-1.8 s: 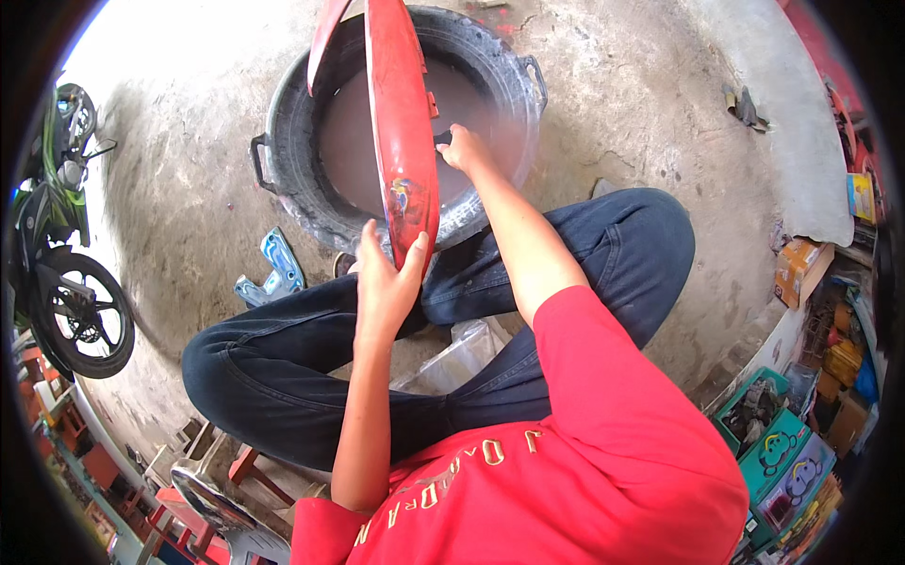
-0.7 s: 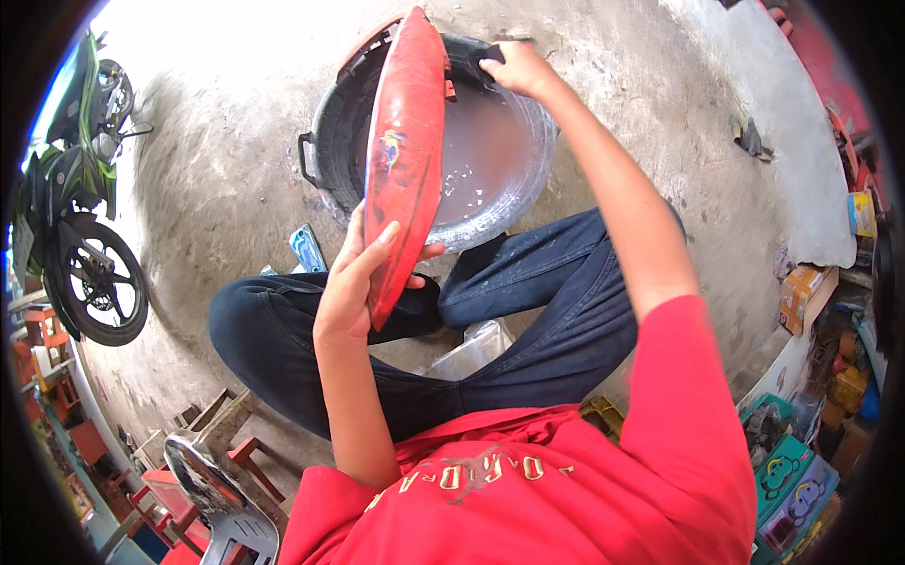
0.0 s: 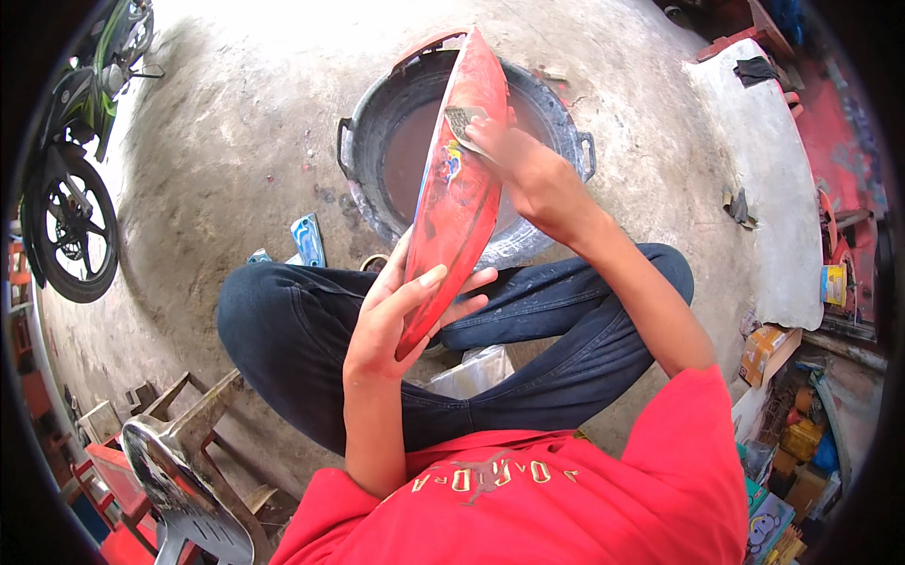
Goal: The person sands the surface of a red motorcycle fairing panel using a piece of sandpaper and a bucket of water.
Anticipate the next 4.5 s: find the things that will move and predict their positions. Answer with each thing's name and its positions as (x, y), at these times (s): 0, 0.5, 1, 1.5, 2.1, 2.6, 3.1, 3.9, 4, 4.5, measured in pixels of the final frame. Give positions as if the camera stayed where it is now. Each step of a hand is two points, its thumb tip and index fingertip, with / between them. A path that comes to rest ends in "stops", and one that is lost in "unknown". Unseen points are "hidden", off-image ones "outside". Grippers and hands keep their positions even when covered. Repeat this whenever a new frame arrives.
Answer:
red motorcycle fairing panel: (464, 162) (442, 164) (432, 170) (427, 175) (419, 164) (472, 180) (457, 180) stops
piece of sandpaper: (465, 127) (448, 128) (435, 142) (416, 172) (406, 167) (463, 154) (451, 163) (434, 196) (451, 159) (448, 153)
left hand: (439, 275)/(435, 220) (413, 291)/(411, 224) (408, 266)/(427, 222) (395, 295)/(418, 227) (388, 286)/(416, 213) (415, 311)/(453, 240) (422, 305)/(454, 229) (414, 316)/(446, 237) (410, 324)/(446, 241) (408, 322)/(452, 241)
right hand: (501, 170)/(472, 134) (489, 173)/(451, 138) (469, 180)/(427, 148) (454, 217)/(418, 186) (447, 205)/(405, 176) (508, 196)/(469, 163) (488, 204)/(456, 175) (500, 206)/(456, 182) (499, 205)/(456, 183) (488, 205)/(467, 164)

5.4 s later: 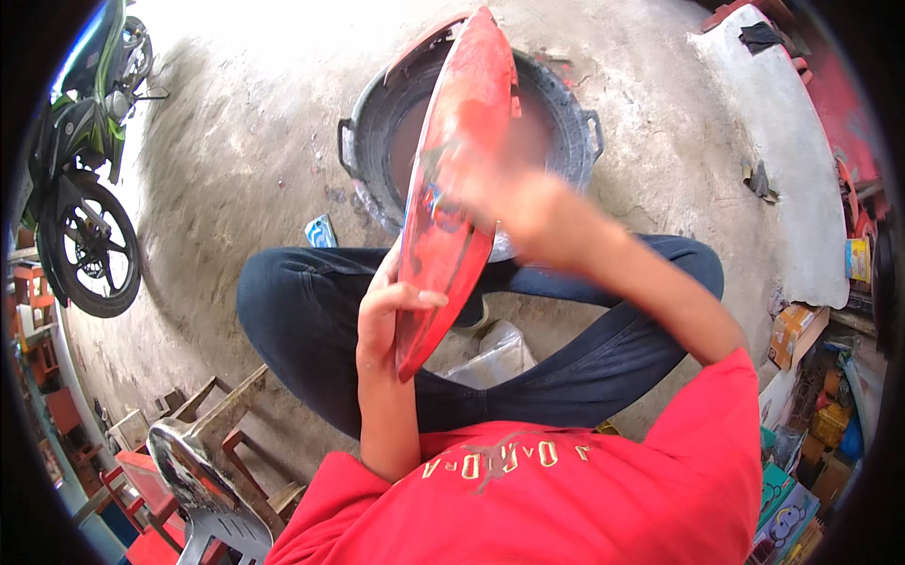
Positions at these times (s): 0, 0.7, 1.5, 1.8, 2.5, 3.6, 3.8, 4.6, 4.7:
red motorcycle fairing panel: (457, 169) (459, 166) (462, 136) (465, 141) (473, 142) (473, 142) (457, 97) (438, 122) (435, 126)
piece of sandpaper: (443, 169) (444, 195) hidden hidden (567, 221) (561, 207) (593, 155) (434, 141) (439, 98)
black plastic tub with handles: (470, 150) (470, 150) (470, 150) (470, 150) (471, 151) (456, 122) (448, 124) stops
left hand: (420, 301)/(433, 215) (453, 274)/(444, 212) (466, 223)/(455, 203) (475, 227)/(458, 209) (386, 205)/(372, 209) (368, 153)/(345, 158) (453, 170)/(432, 175) (431, 192)/(437, 170) (430, 194)/(437, 166)
right hand: (482, 224)/(448, 193) (478, 241)/(442, 215) (546, 139)/(535, 134) (556, 167)/(548, 157) (566, 187)/(569, 191) (544, 164)/(554, 180) (575, 123)/(573, 133) (451, 178)/(430, 141) (456, 134)/(434, 99)

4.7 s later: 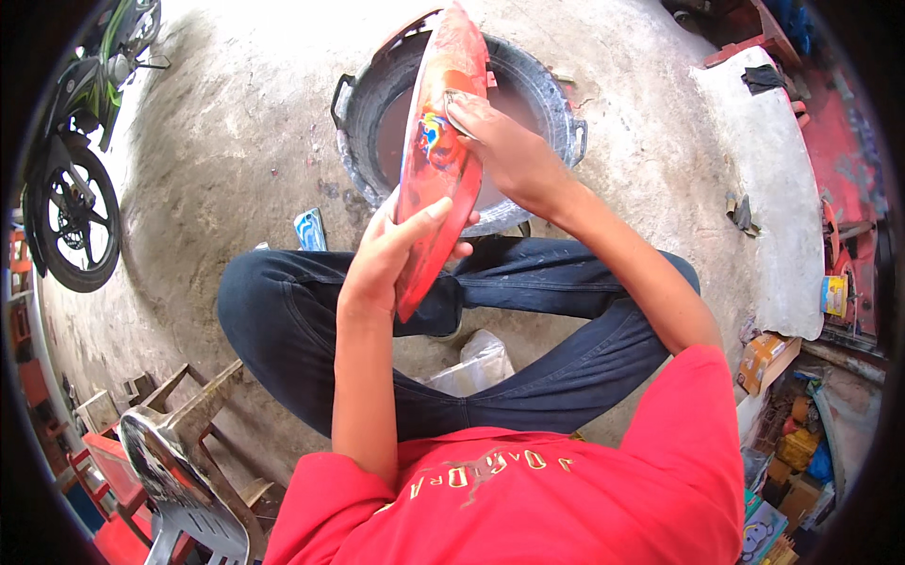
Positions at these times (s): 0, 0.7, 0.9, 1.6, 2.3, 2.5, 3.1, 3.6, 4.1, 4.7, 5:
red motorcycle fairing panel: (445, 134) (424, 152) (419, 143) (462, 164) (463, 168) (469, 161) (459, 160) (460, 164) (459, 158) (455, 160) (450, 163)
piece of sandpaper: (458, 109) (417, 155) (416, 151) (456, 172) (455, 136) (461, 105) (447, 142) (462, 101) (467, 79) (462, 102) (443, 161)
left hand: (444, 203)/(448, 176) (437, 239)/(426, 205) (434, 230)/(423, 196) (447, 301)/(449, 245) (426, 296)/(449, 245) (424, 287)/(453, 241) (403, 304)/(444, 237) (400, 304)/(443, 236) (401, 301)/(444, 233) (396, 305)/(441, 232) (396, 303)/(434, 230)
right hand: (470, 146)/(452, 108) (443, 169)/(410, 138) (438, 191)/(403, 159) (483, 206)/(440, 177) (478, 184)/(442, 148) (482, 152)/(454, 107) (462, 201)/(428, 167) (474, 154)/(445, 121) (481, 118)/(457, 83) (487, 140)/(451, 106) (488, 202)/(439, 173)

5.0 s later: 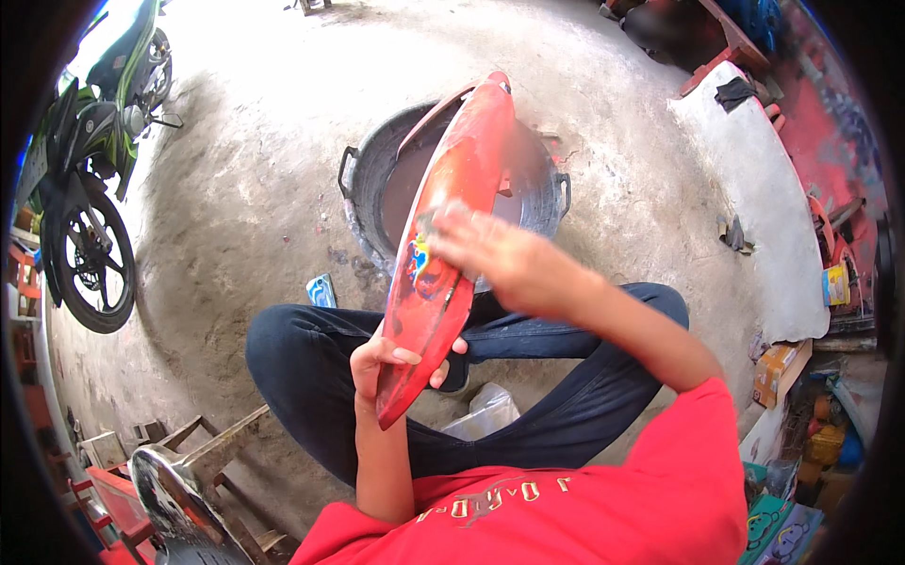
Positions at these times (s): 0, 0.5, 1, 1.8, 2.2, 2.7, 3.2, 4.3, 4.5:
red motorcycle fairing panel: (448, 226) (450, 233) (447, 240) (437, 263) stops
piece of sandpaper: (440, 225) (453, 222) (435, 247) (427, 232) (427, 221) (432, 235) (425, 234) (415, 247) (416, 232)
left hand: (405, 350)/(436, 286) (407, 357)/(442, 289) (407, 354)/(442, 284) (360, 354)/(424, 310) (357, 269)/(420, 239) (374, 283)/(434, 256) (378, 287)/(432, 257) (397, 280)/(423, 260) (388, 295)/(419, 267)
right hand: (482, 258)/(437, 235) (470, 247)/(451, 220) (474, 275)/(432, 254) (466, 270)/(428, 245) (461, 254)/(433, 230) (468, 263)/(430, 242) (464, 265)/(427, 241) (450, 279)/(417, 255) (451, 260)/(417, 236)

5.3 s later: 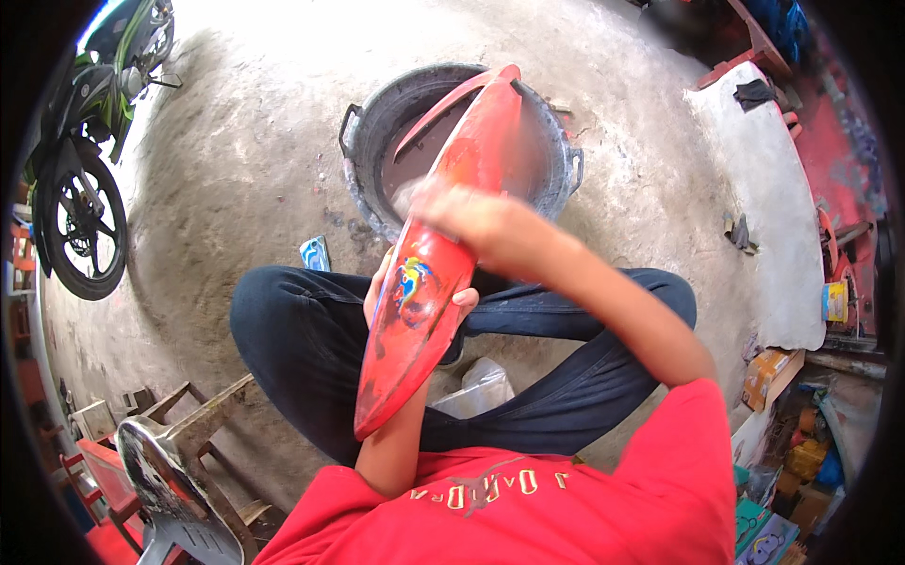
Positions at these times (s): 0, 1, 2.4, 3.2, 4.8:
piece of sandpaper: (416, 198) (452, 187) (441, 218) (462, 177) (406, 229)
left hand: (389, 252)/(416, 232) (376, 266)/(412, 234) (384, 251)/(424, 226) (378, 268)/(410, 241) (393, 267)/(414, 243)
right hand: (455, 229)/(419, 207) (478, 223)/(449, 195) (472, 251)/(440, 228) (482, 218)/(455, 190) (452, 234)/(428, 201)

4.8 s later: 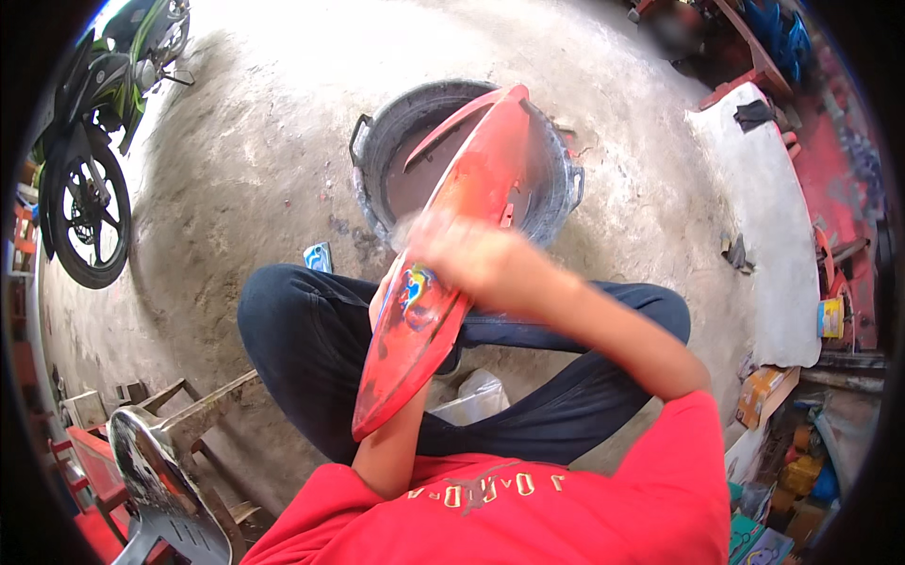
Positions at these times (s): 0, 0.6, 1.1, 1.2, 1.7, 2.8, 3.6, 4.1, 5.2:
piece of sandpaper: (413, 233) (420, 220) (428, 250) (451, 216) (460, 201) (413, 310) (422, 294) (432, 266) (464, 167)
left hand: (397, 271)/(418, 248) (398, 272)/(416, 250) (379, 267)/(412, 246) (384, 266)/(417, 245) (382, 267)/(408, 245) (380, 263)/(412, 236) (380, 262)/(410, 236) (389, 262)/(419, 235) (394, 266)/(416, 245)
right hand: (456, 239)/(435, 207) (467, 217)/(442, 191) (466, 256)/(438, 228) (476, 239)/(448, 209) (477, 251)/(453, 225) (459, 336)/(430, 303) (468, 297)/(434, 268) (477, 262)/(448, 232) (470, 217)/(452, 187)

